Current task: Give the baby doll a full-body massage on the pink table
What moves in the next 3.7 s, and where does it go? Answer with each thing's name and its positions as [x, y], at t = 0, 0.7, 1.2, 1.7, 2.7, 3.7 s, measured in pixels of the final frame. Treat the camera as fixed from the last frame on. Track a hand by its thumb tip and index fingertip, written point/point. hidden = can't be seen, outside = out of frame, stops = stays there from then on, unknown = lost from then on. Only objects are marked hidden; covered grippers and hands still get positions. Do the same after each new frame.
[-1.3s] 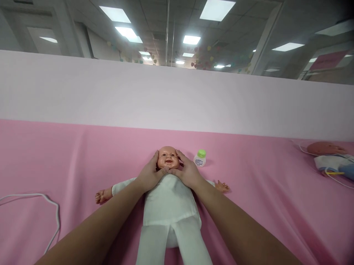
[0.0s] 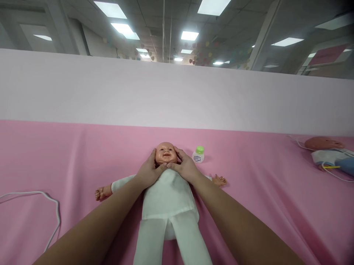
left hand: [167, 162]/[155, 148] [160, 156]/[155, 148] [157, 154]/[155, 149] [165, 160]/[154, 149] unknown
right hand: [167, 164]/[174, 146] [172, 158]/[173, 146] [173, 155]/[174, 146] [168, 161]/[174, 146] [173, 154]/[174, 147] [173, 157]/[174, 146]

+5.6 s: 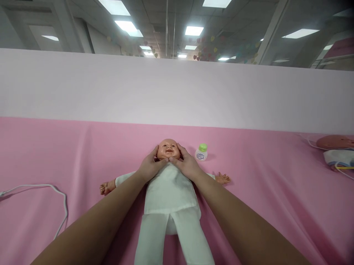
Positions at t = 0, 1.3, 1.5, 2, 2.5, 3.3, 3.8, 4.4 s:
left hand: [168, 158]/[160, 145] [167, 156]/[159, 145] [170, 159]/[157, 145] [164, 154]/[158, 146] [162, 152]/[158, 145] [169, 161]/[164, 148] unknown
right hand: [170, 159]/[177, 143] [172, 157]/[177, 143] [169, 160]/[177, 144] [174, 155]/[176, 144] [175, 152]/[176, 143] [168, 163]/[174, 144] [201, 142]/[194, 137] [203, 151]/[198, 151]

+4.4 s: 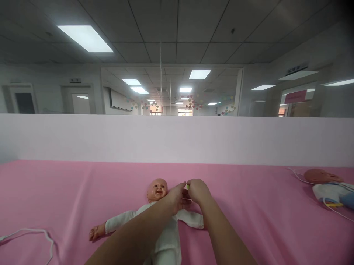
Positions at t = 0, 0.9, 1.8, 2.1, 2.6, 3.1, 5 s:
left hand: [186, 182]/[191, 192] [139, 200]/[153, 203] [130, 196]/[150, 196] [136, 199]/[155, 199] [130, 196]/[148, 194] [138, 201]/[159, 202] outside/[177, 236]
right hand: [191, 189]/[187, 189] [136, 264]/[132, 234] outside/[134, 225] outside/[133, 224] outside/[136, 227] outside/[137, 219] unknown

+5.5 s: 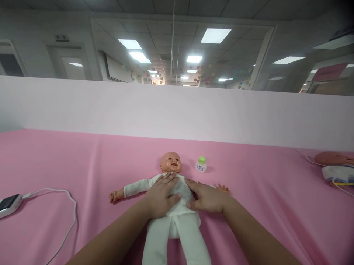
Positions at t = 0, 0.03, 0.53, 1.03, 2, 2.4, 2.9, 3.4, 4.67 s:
left hand: [181, 196]/[179, 178] [180, 195]/[178, 177] [163, 183]/[163, 174] [163, 184]/[166, 176] unknown
right hand: [187, 206]/[183, 179] [187, 207]/[182, 179] [178, 200]/[180, 188] [168, 213]/[165, 190] [186, 182]/[185, 180] [185, 185]/[184, 183] [185, 186]/[184, 181] [171, 220]/[162, 223] [185, 182]/[186, 184]

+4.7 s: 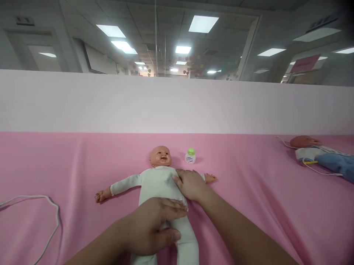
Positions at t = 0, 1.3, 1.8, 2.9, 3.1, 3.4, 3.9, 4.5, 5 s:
left hand: [182, 240]/[192, 218] [154, 176]/[154, 169] [155, 174]/[155, 169] [122, 184]/[127, 170] unknown
right hand: [173, 176]/[176, 177] [154, 220]/[144, 217] [161, 193]/[159, 175] [198, 183]/[200, 180] [199, 181]/[203, 178] [196, 172]/[201, 165] [202, 163]/[203, 163] [200, 161]/[199, 166] [203, 165]/[201, 164]

